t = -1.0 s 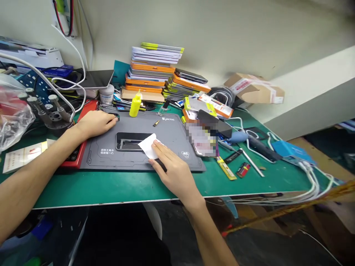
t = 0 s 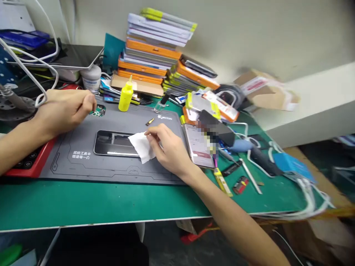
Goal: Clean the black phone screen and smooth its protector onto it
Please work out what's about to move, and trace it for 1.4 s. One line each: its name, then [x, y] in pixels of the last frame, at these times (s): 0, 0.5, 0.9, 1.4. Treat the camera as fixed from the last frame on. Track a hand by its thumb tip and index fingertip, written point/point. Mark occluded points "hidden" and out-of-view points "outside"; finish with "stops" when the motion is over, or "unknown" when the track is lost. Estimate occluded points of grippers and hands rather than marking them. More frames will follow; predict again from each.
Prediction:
white cleaning cloth: [142, 146] [146, 143] [139, 141] [93, 131]
left hand: [89, 99]/[89, 109] [83, 101]/[77, 120] [84, 99]/[78, 119] [89, 95]/[81, 113]
right hand: [150, 136]/[146, 136] [144, 141]/[142, 131] [150, 151]/[141, 139] [88, 162]/[90, 128]

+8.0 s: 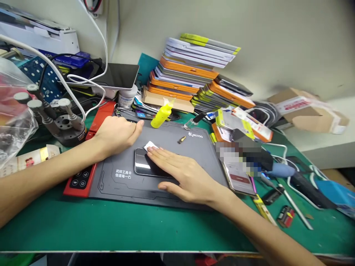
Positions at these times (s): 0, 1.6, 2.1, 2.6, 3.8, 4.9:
white cleaning cloth: [150, 147] [178, 147] [177, 147] [174, 150] [162, 151] [181, 153]
right hand: [155, 188]/[147, 155] [183, 182]/[172, 153] [182, 186]/[171, 153] [184, 183]/[171, 155] [161, 188]/[153, 153] [185, 182]/[172, 156]

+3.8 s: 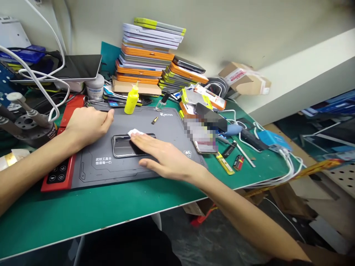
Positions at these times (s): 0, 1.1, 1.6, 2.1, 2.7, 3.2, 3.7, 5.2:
black smartphone: [133, 146] [133, 146] [133, 146] [133, 146] [133, 146] [137, 143] [141, 129] [140, 137]
white cleaning cloth: [134, 134] [152, 133] [143, 132] [117, 133] [157, 143] [166, 126] [167, 117] [167, 117]
left hand: [112, 115]/[99, 127] [112, 113]/[99, 126] [111, 113]/[99, 126] [108, 109]/[100, 123] [120, 125]/[111, 128] [122, 148]/[129, 138] [128, 138]/[127, 129] [120, 146]/[120, 139]
right hand: [136, 164]/[129, 139] [157, 155]/[146, 137] [146, 158]/[139, 137] [117, 168]/[116, 138] [176, 149]/[158, 146] [164, 121]/[158, 115] [163, 129]/[160, 123] [161, 136]/[166, 132]

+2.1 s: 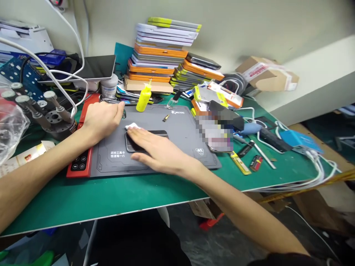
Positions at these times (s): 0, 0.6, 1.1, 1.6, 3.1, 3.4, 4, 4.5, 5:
black smartphone: [147, 139] [147, 139] [150, 138] [155, 123] [154, 131] [148, 141] [147, 129] [144, 129] [144, 130]
white cleaning cloth: [132, 127] [170, 139] [180, 121] [181, 112] [181, 112] [181, 112] [174, 119] [167, 126] [168, 129]
left hand: [123, 105]/[114, 119] [134, 120]/[124, 123] [135, 142]/[142, 133] [141, 133]/[141, 124] [133, 140]/[134, 133] [136, 150]/[140, 137] [138, 137]/[143, 123] [140, 139]/[139, 124] [139, 138]/[138, 122]
right hand: [131, 159]/[129, 133] [189, 145]/[171, 141] [178, 116]/[171, 111] [176, 124]/[173, 119] [174, 131]/[179, 128] [191, 129]/[187, 128] [178, 122]/[176, 123] [175, 132]/[168, 131] [176, 134]/[168, 135]

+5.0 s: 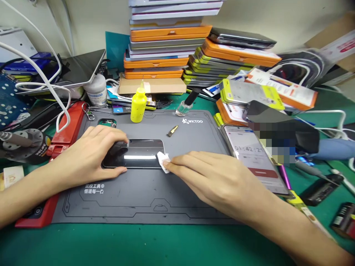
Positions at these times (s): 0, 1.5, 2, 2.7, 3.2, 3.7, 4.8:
black smartphone: [133, 154] [139, 175] stops
white cleaning cloth: [164, 161] [148, 166] [150, 164] [152, 161] [157, 157] [160, 158] [168, 168]
left hand: [124, 167]/[124, 144] [100, 139]/[113, 143] [117, 153]/[126, 155] [105, 146]/[113, 148] [106, 135]/[110, 126] [117, 156]/[118, 157] [113, 162]/[113, 167]
right hand: [178, 167]/[167, 166] [169, 171]/[152, 162] unknown

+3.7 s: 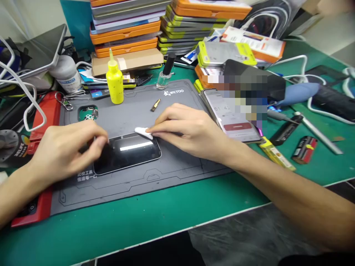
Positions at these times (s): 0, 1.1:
white cleaning cloth: [144, 133] [154, 143]
left hand: [101, 141]/[103, 142] [99, 147]/[99, 152]
right hand: [155, 133]/[148, 133] [156, 146]/[160, 148]

